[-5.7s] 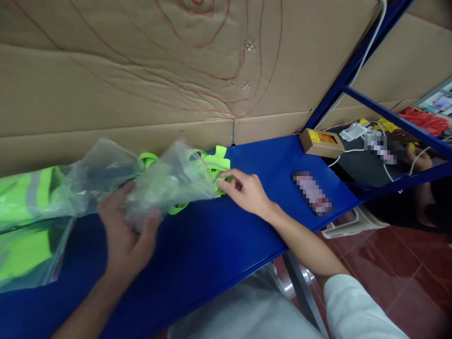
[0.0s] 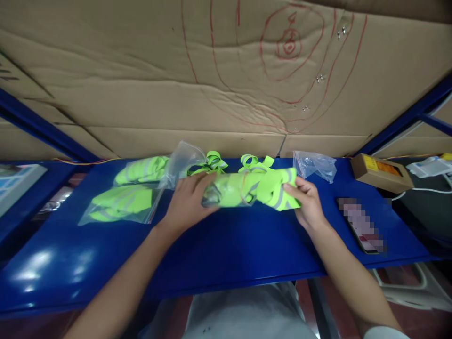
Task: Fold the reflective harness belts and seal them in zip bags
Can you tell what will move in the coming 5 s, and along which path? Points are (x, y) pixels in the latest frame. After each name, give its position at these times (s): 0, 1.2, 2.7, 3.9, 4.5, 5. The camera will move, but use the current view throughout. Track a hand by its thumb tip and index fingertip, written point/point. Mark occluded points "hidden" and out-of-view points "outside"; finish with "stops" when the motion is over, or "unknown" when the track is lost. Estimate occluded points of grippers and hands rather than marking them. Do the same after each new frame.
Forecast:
clear zip bag: (183, 162) (179, 150) (320, 160) (330, 168) stops
clear zip bag: (227, 190) (175, 165) (319, 161) (329, 164) stops
neon reflective harness belt: (261, 187) (245, 160) stops
clear zip bag: (121, 205) (121, 205) (121, 205) (129, 223) (215, 220) (217, 224)
neon reflective harness belt: (121, 203) (121, 203) (121, 203) (131, 221) (211, 220) (213, 224)
left hand: (218, 200)/(215, 174) (173, 169)/(163, 162) (244, 227)/(251, 220) (160, 231)/(156, 208) (241, 210)/(231, 220) (241, 217)/(233, 227)
right hand: (281, 184)/(284, 189) (269, 188)/(279, 165) (312, 163)/(310, 156) (255, 221)/(248, 217) (243, 221)/(244, 224) (238, 234)/(240, 239)

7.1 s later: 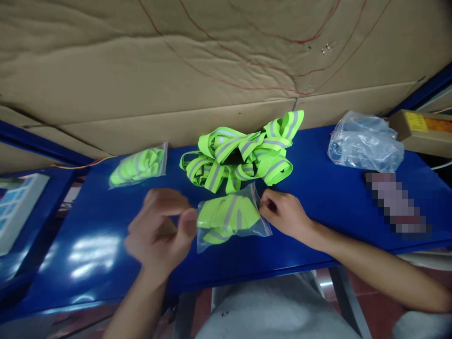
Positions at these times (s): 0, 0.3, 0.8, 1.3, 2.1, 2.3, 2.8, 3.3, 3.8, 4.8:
clear zip bag: (232, 218) (245, 211) (249, 214) (249, 214) (247, 219) (245, 215) (246, 215) (245, 195) (252, 215) hidden
neon reflective harness belt: (228, 217) (242, 212) (247, 214) (248, 214) (250, 218) (251, 214) (255, 212) (285, 173) (267, 139) (273, 135)
left hand: (199, 209)/(193, 214) (248, 223)/(249, 189) (253, 225)/(257, 201) (252, 226)/(260, 204) (261, 232)/(272, 212) (264, 230)/(269, 203) (263, 225)/(265, 198) (248, 209)/(239, 178) (254, 228)/(245, 187) (168, 168)/(158, 151)
right hand: (264, 208)/(266, 211) (260, 203)/(269, 205) (265, 218)/(259, 214) (262, 215)/(260, 208) (259, 224)/(261, 225) (255, 222)/(261, 222) (255, 221)/(257, 216) (295, 173)/(294, 162) (290, 137)/(285, 137) unknown

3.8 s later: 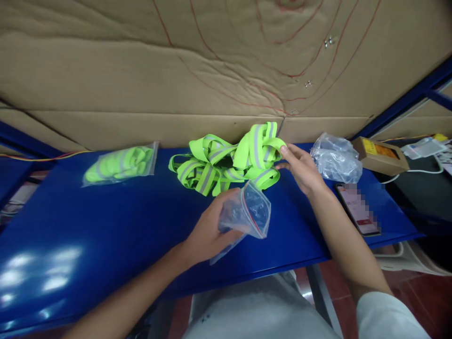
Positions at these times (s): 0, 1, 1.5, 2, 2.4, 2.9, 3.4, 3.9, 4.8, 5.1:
clear zip bag: (244, 215) hidden hidden (365, 147) stops
clear zip bag: (120, 165) (120, 165) (124, 154) (181, 219) (213, 260) (230, 212) (207, 224) (211, 227) (209, 223) (214, 218)
neon reflective harness belt: (119, 165) (112, 166) (123, 154) (177, 224) (209, 264) (223, 213) (199, 219) (207, 224) (206, 220) (210, 217)
left hand: (245, 227)/(238, 189) (160, 167)/(151, 150) (124, 161)/(125, 150) (164, 187)/(171, 205) (240, 217)/(230, 230) (242, 242)/(234, 243) (244, 223)/(230, 229) (239, 221)/(231, 230) (236, 224)/(233, 229) (232, 216)/(227, 223)

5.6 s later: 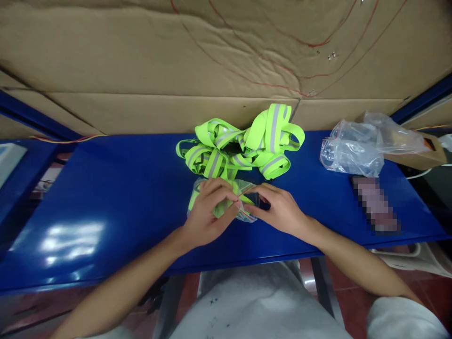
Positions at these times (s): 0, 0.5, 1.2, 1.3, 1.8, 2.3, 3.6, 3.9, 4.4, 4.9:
clear zip bag: (225, 201) (235, 203) (242, 207) (243, 207) (245, 206) (244, 190) (262, 204) (379, 92) (348, 134) (350, 133)
neon reflective harness belt: (220, 199) (236, 204) (246, 208) (246, 208) (249, 207) (270, 184) (230, 128) stops
left hand: (239, 202)/(238, 205) (243, 221)/(247, 187) (253, 226)/(259, 195) (253, 226)/(259, 195) (254, 227)/(254, 190) (244, 207)/(233, 167) (251, 219)/(246, 195) (242, 200)/(244, 181) (240, 195)/(243, 181) (241, 199)/(245, 193)
right hand: (245, 207)/(244, 196) (245, 209)/(251, 207) (239, 217)/(242, 210) (239, 220)/(241, 212) (241, 213)/(242, 207) (280, 180)/(273, 178) (266, 189)/(256, 170) (388, 111)/(397, 95) (367, 141)/(353, 141) (333, 160)/(335, 144)

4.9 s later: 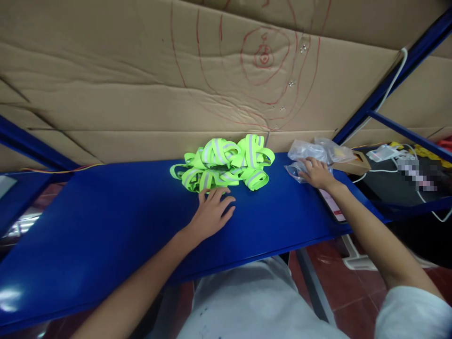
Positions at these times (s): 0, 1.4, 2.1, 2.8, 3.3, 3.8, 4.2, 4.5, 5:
left hand: (231, 206)/(234, 202) (239, 218)/(241, 207) (243, 234)/(254, 213) (243, 234)/(253, 214) (237, 225)/(254, 217) (242, 238)/(238, 238) (239, 226)/(237, 226) (218, 193)/(220, 177) (221, 198)/(223, 181)
right hand: (298, 172)/(299, 161) (243, 209)/(237, 203) (242, 219)/(231, 199) (243, 220)/(232, 202) (248, 211)/(251, 215) (241, 228)/(236, 223) (243, 216)/(243, 217) (243, 215)/(240, 214) (241, 220)/(235, 206)

